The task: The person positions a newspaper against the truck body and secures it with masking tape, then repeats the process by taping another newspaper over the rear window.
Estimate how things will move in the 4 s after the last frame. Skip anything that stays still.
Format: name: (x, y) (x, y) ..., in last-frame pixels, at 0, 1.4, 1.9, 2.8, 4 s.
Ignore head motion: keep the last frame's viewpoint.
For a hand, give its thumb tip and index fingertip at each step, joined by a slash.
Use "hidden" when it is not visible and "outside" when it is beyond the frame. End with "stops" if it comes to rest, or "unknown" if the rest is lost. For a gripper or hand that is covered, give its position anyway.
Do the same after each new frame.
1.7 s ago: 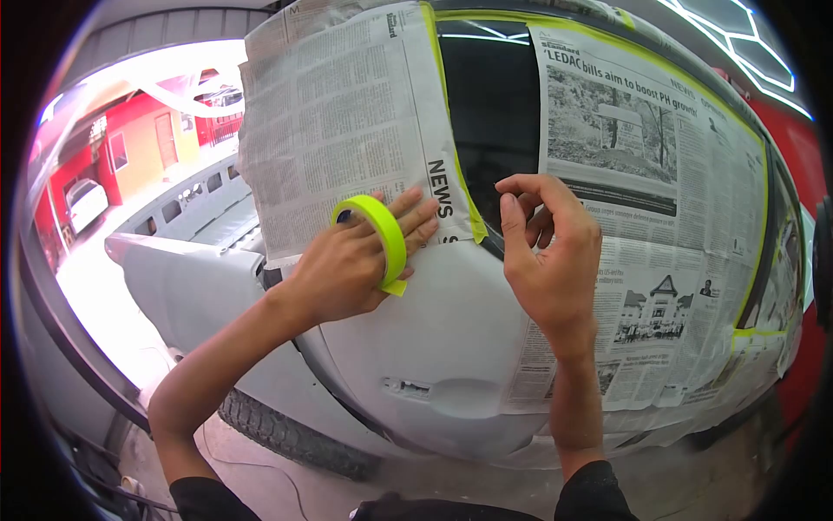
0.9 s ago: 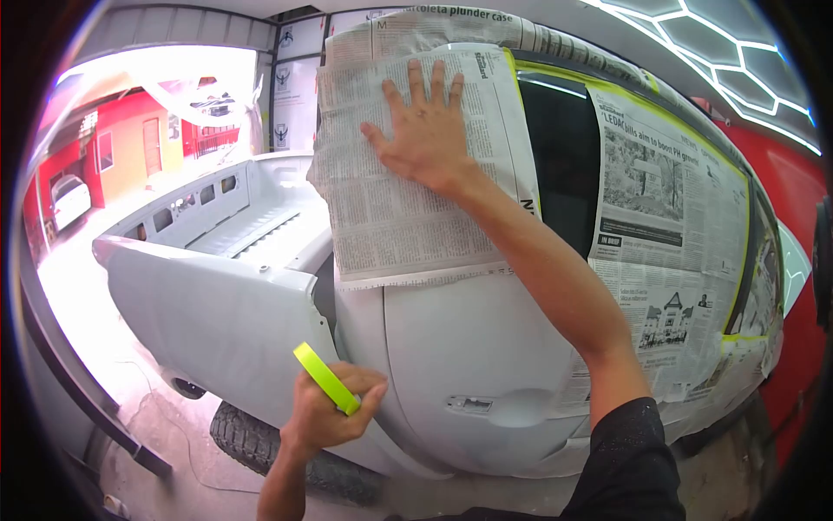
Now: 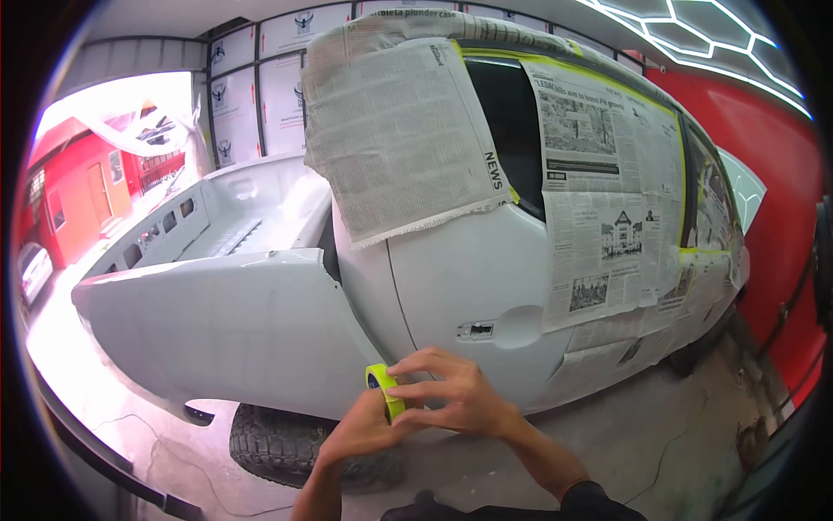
yellow masking tape roll: (384, 392) (267, 193) (300, 131) (347, 67) (343, 64)
left hand: (420, 420)/(416, 414) (261, 200)/(258, 166) (359, 45)/(373, 43) (381, 44)/(386, 51) (375, 44)/(391, 41)
right hand: (402, 415)/(392, 391) (339, 108)/(348, 117) (442, 20)/(452, 26) (448, 33)/(457, 36) (449, 35)/(459, 36)

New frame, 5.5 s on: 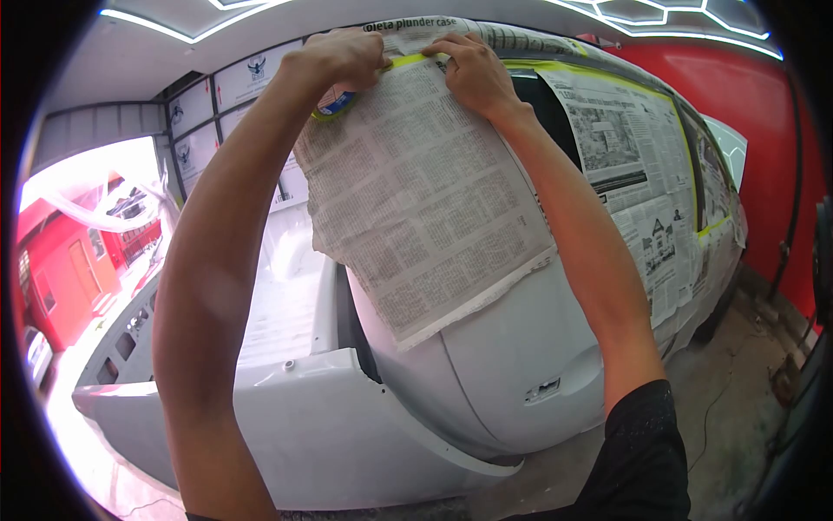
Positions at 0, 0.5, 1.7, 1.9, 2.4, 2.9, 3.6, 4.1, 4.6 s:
yellow masking tape roll: (332, 100) (329, 99) (280, 139) (281, 144) (284, 157) (221, 192) (229, 305) (178, 243) (266, 120)
left hand: (368, 70)/(383, 62) (362, 66)/(381, 41) (293, 102)/(292, 100) (294, 110)/(295, 104) (303, 111)/(303, 114) (224, 152)/(223, 158) (226, 297)/(224, 294) (180, 227)/(179, 206) (271, 97)/(250, 22)
right hand: (451, 58)/(428, 50) (411, 76)/(397, 64) (327, 93)/(332, 84) (307, 108)/(310, 95) (304, 110)/(310, 100) (314, 113)/(315, 106) (335, 101)/(329, 78) (211, 148)/(223, 140) (272, 70)/(296, 71)

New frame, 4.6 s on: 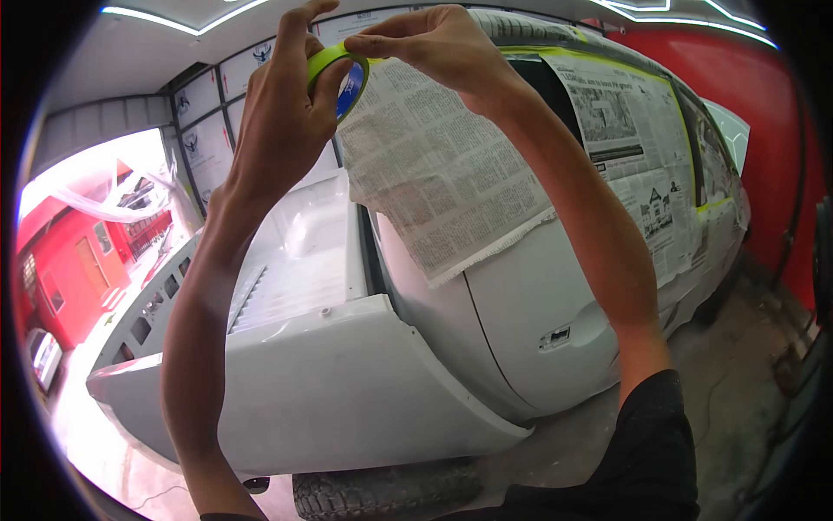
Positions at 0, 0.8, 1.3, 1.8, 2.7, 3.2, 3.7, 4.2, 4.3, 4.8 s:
yellow masking tape roll: (338, 85) (394, 29) (397, 61) (370, 83) (355, 101) stops
left hand: (344, 68)/(329, 8) (400, 30)/outside (409, 51)/(408, 39) (401, 55)/(407, 50) (393, 69)/(395, 67) (392, 67)/(394, 65) stops
right hand: (351, 47)/(357, 50) outside/(429, 9) (455, 25)/(466, 32) (458, 35)/(466, 36) (459, 36)/(468, 36) (426, 64)/(421, 48) (461, 52)/(462, 34) (449, 58)/(451, 41) (468, 48)/(470, 36) (481, 27)/(468, 21)

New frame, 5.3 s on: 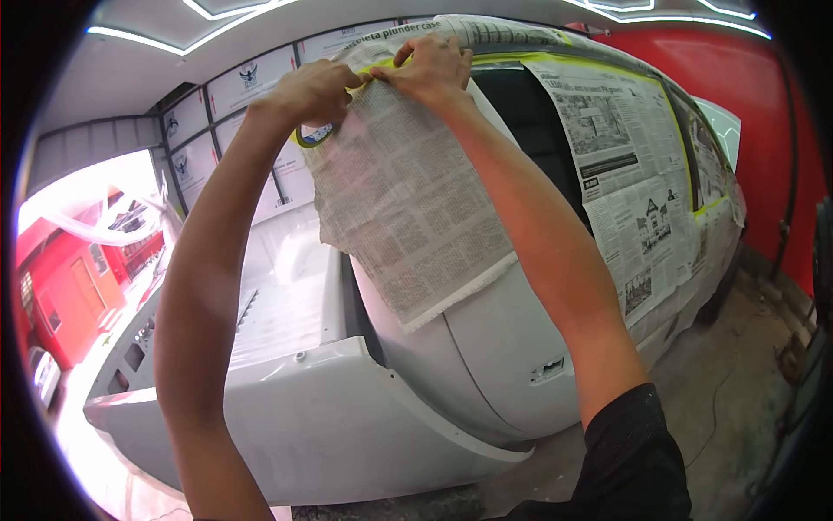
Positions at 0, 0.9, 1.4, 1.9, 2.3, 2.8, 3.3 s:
yellow masking tape roll: (316, 129) (283, 167) (299, 174) (287, 181) (306, 194) (309, 197) (299, 226)
left hand: (340, 92)/(357, 82) (302, 133)/(316, 127) (313, 145)/(322, 142) (291, 162)/(282, 151) (304, 166)/(314, 162) (311, 160)/(318, 169) (302, 199)/(304, 202)
right hand: (373, 71)/(401, 62) (373, 80)/(406, 62) (332, 110)/(346, 88) (330, 123)/(348, 92) (319, 128)/(318, 112) (322, 153)/(320, 150) (324, 158)/(322, 154)

